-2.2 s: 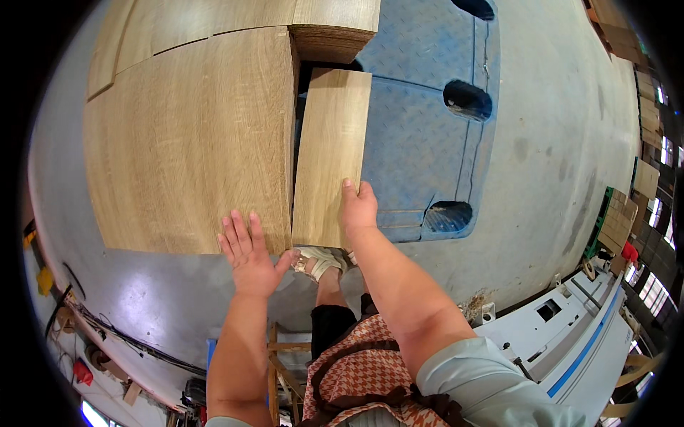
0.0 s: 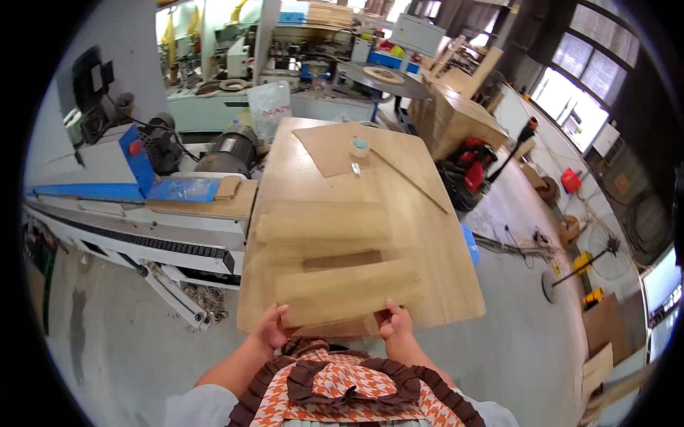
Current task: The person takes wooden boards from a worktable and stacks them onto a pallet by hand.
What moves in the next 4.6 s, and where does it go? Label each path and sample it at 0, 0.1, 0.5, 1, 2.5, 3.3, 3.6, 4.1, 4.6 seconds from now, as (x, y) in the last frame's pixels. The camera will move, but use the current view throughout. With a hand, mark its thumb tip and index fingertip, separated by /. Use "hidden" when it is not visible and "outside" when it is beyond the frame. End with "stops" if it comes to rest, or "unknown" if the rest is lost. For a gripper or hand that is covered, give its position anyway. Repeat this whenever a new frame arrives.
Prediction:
narrow wooden board: (348, 291) (346, 282) (325, 220) (315, 218) (315, 218) hidden hidden hidden hidden
stack of narrow wooden boards: (325, 230) (325, 230) (325, 230) (325, 230) (325, 230) (325, 230) (306, 225) (316, 228) (317, 233)
narrow wooden board: (203, 204) (203, 204) (203, 204) (203, 204) (203, 204) (241, 204) (296, 209) hidden hidden
left hand: (283, 307)/(293, 300) (282, 302)/(289, 293) (278, 296)/(277, 291) (247, 252)/(248, 253) (280, 260)/(283, 259) (279, 222)/(288, 227) (355, 230)/(361, 239) (252, 249)/(250, 248) (255, 238)/(252, 237)
right hand: (386, 304)/(387, 298) (385, 292)/(386, 286) (355, 238)/(352, 238) (395, 234)/(395, 234) (399, 233)/(391, 236) (396, 234)/(390, 233) (395, 232)/(386, 232) (390, 233)/(385, 235) (378, 231)/(377, 233)

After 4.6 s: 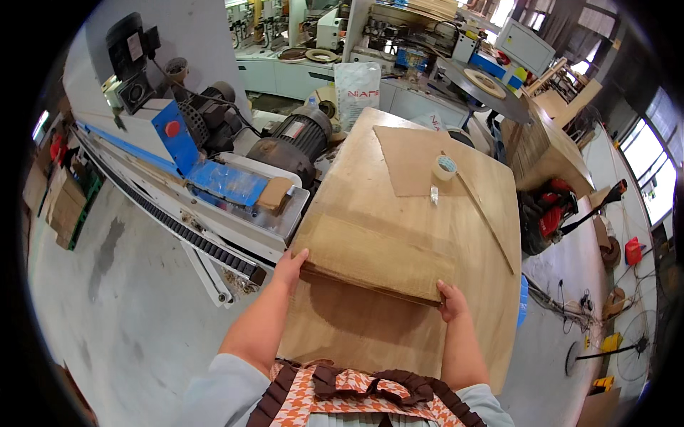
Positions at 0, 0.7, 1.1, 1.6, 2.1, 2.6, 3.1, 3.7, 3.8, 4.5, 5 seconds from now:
stack of narrow wooden boards: (374, 264) (362, 337) (364, 338) (358, 352) (365, 348) outside outside outside outside outside outside
left hand: (304, 250)/(302, 244) (296, 335)/(294, 320) (292, 353)/(280, 315) (287, 359)/(292, 332) (281, 342)/(285, 319) (343, 376)/(356, 364) outside outside outside outside outside
right hand: (439, 283)/(438, 281) (421, 353)/(423, 339) (426, 363)/(442, 330) (414, 373)/(431, 339) (408, 384)/(429, 351) outside outside outside outside outside outside

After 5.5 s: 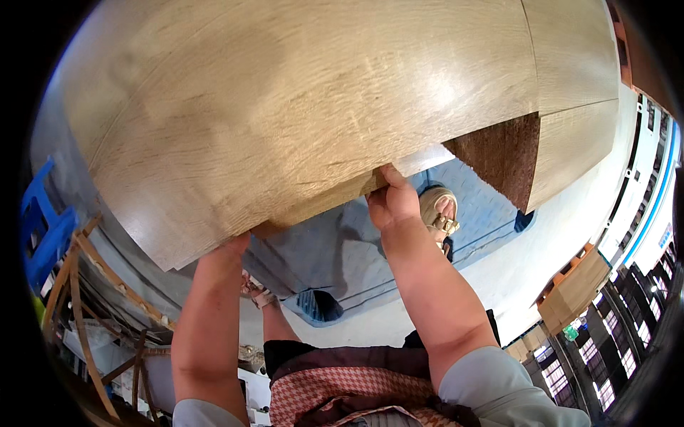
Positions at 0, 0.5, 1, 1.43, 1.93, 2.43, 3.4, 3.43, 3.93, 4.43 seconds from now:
stack of narrow wooden boards: (342, 194) (310, 189) (310, 189) (310, 189) hidden hidden hidden hidden hidden hidden
left hand: (216, 186)/(229, 174) (261, 273)/(250, 256) (273, 376)/(271, 369) (253, 393)/(248, 381) (244, 424)/(246, 416) outside stops
right hand: (383, 161)/(380, 154) (354, 218)/(375, 216) (357, 384)/(361, 357) (260, 414)/(251, 390) outside (101, 403)/(91, 397) unknown

